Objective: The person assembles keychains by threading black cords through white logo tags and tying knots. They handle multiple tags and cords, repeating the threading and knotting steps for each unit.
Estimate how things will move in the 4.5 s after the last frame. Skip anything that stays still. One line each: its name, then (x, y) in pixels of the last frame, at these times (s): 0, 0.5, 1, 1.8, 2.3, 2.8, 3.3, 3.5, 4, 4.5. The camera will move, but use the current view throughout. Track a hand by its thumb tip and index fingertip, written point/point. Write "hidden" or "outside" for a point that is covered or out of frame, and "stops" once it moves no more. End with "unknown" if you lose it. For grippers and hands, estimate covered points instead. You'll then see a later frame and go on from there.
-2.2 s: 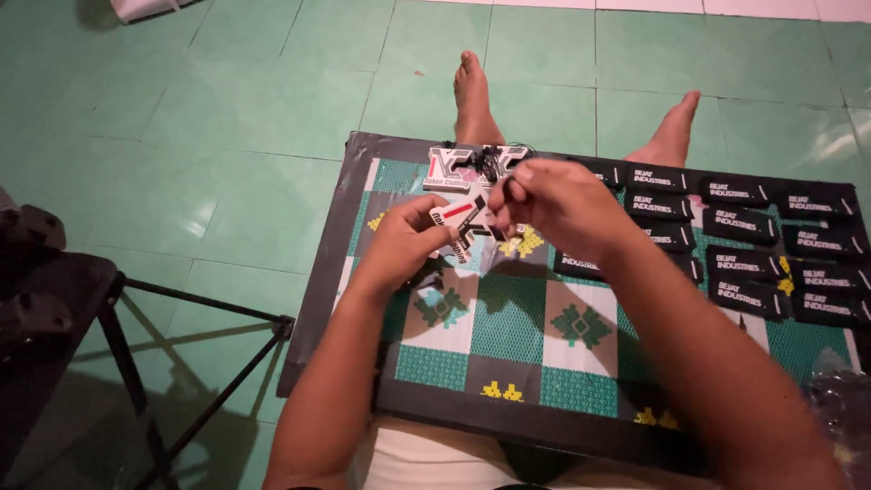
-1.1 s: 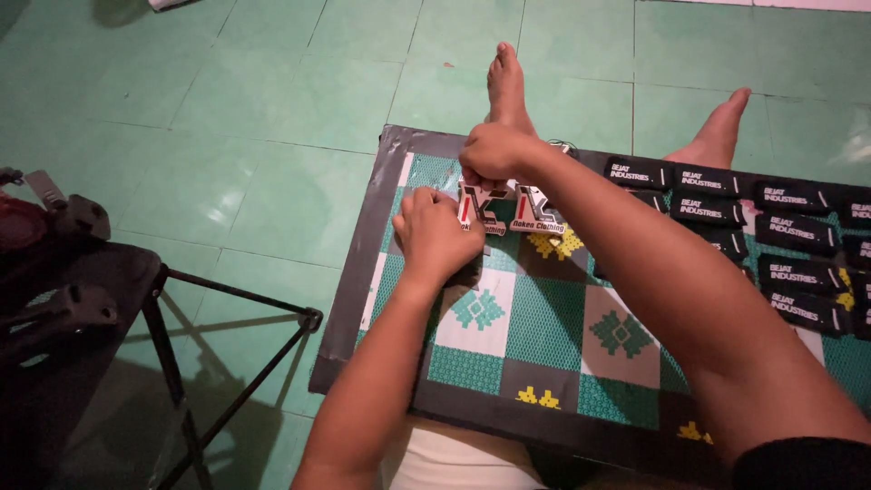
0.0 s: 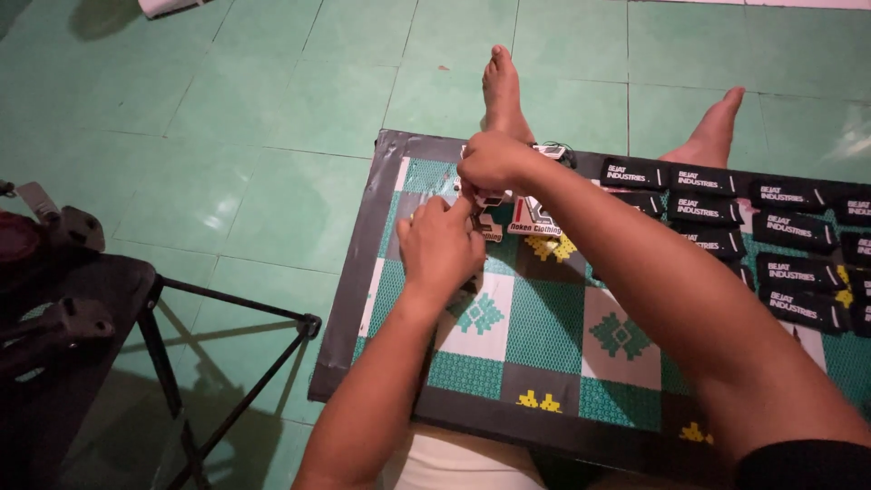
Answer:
white logo tag with black cord: (474, 186) (474, 178) (473, 173) (478, 169) stops
left hand: (471, 237)/(465, 224) (466, 240)/(463, 223) (467, 238)/(465, 222) (480, 241)/(471, 221) (468, 244)/(476, 221) (463, 242)/(474, 221) (459, 238)/(472, 218) (460, 237)/(472, 216) (457, 236)/(472, 210) (452, 237)/(458, 209)
right hand: (466, 181)/(468, 189) (468, 181)/(474, 188) (466, 165)/(482, 149) (488, 143)/(515, 50) (492, 241)/(505, 187) (493, 245)/(511, 210) (494, 241)/(506, 221) (492, 240)/(503, 221) stops

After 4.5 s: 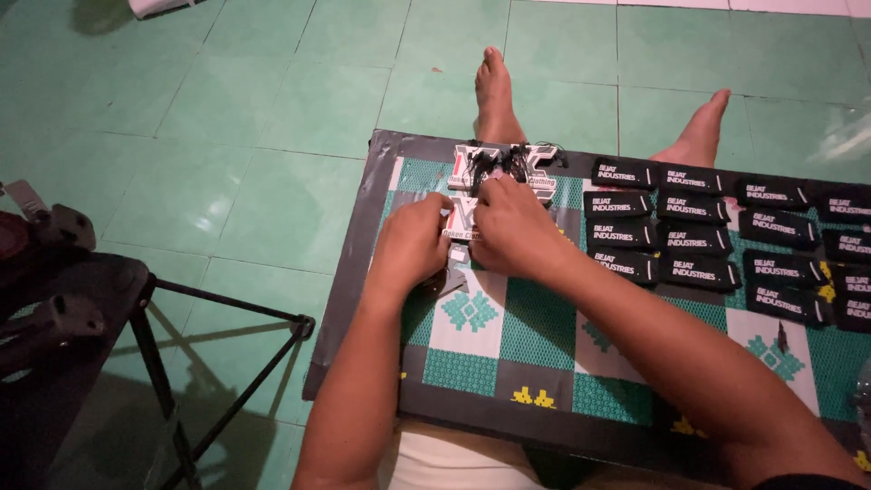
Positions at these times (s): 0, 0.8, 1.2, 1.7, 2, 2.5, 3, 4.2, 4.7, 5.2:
white logo tag with black cord: (450, 280) (450, 280) (450, 280) (450, 280) (450, 280) (450, 280) (443, 305) (599, 254) (586, 259) (571, 246)
left hand: (442, 237)/(448, 209) (442, 238)/(439, 229) (443, 239)/(440, 231) (440, 241)/(438, 234) (441, 240)/(438, 233) (425, 229)/(422, 206) (435, 196)/(422, 182) (598, 250)/(601, 257) (593, 256)/(587, 267) (581, 245)/(577, 257)
right hand: (479, 241)/(488, 221) (478, 242)/(488, 223) (477, 241)/(486, 222) (477, 242)/(486, 224) (478, 243)/(486, 223) (480, 262)/(480, 233) (453, 310)/(459, 307) (649, 273)/(647, 248) (617, 284)/(602, 265) (603, 283)/(588, 284)

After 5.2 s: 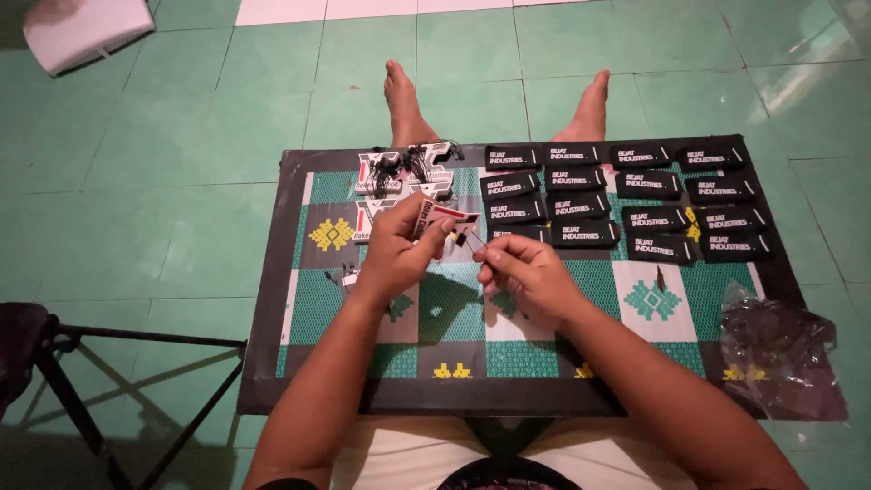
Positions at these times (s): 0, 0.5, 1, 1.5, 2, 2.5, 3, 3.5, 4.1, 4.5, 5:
white logo tag with black cord: (445, 223) (435, 218) (442, 219) (458, 239) (486, 294) stops
left hand: (450, 220)/(450, 231) (439, 213)/(438, 224) (449, 218)/(446, 222) (461, 240)/(462, 208) (481, 287)/(470, 275) (481, 285)/(477, 276) (480, 285)/(477, 276) (480, 285)/(477, 276) (479, 285)/(479, 275) (424, 255)/(419, 237) (356, 317)/(346, 270)
right hand: (489, 253)/(479, 256) (500, 245)/(492, 238) (517, 235)/(510, 228) (538, 248)/(534, 239) (550, 287)/(543, 278) (554, 292)/(549, 285) (559, 292)/(554, 279) (551, 300)/(547, 291) (561, 297)/(562, 288) (570, 288)/(567, 279) (563, 291)/(560, 282)

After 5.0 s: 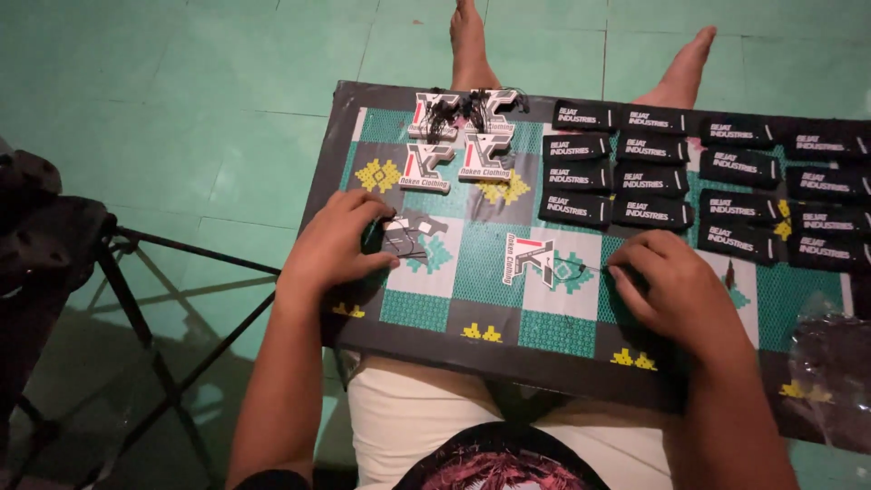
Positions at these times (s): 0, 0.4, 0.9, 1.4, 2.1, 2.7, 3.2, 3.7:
white logo tag with black cord: (404, 240) (407, 224) (532, 236) (555, 214) (522, 201) (517, 209) (508, 200) (508, 196)
left hand: (394, 264)/(390, 216) (404, 255)/(396, 207) (535, 234)/(520, 230) (554, 210)/(543, 206) (515, 192)/(509, 199) (515, 198)/(508, 204) (506, 189)/(500, 195) (506, 189)/(499, 195)
right hand: (617, 273)/(615, 262) (610, 271)/(609, 258) (542, 244)/(542, 237) (559, 229)/(565, 222) (550, 239)/(560, 194) (556, 234)/(551, 225) (578, 224)/(574, 215) (587, 219)/(580, 208)

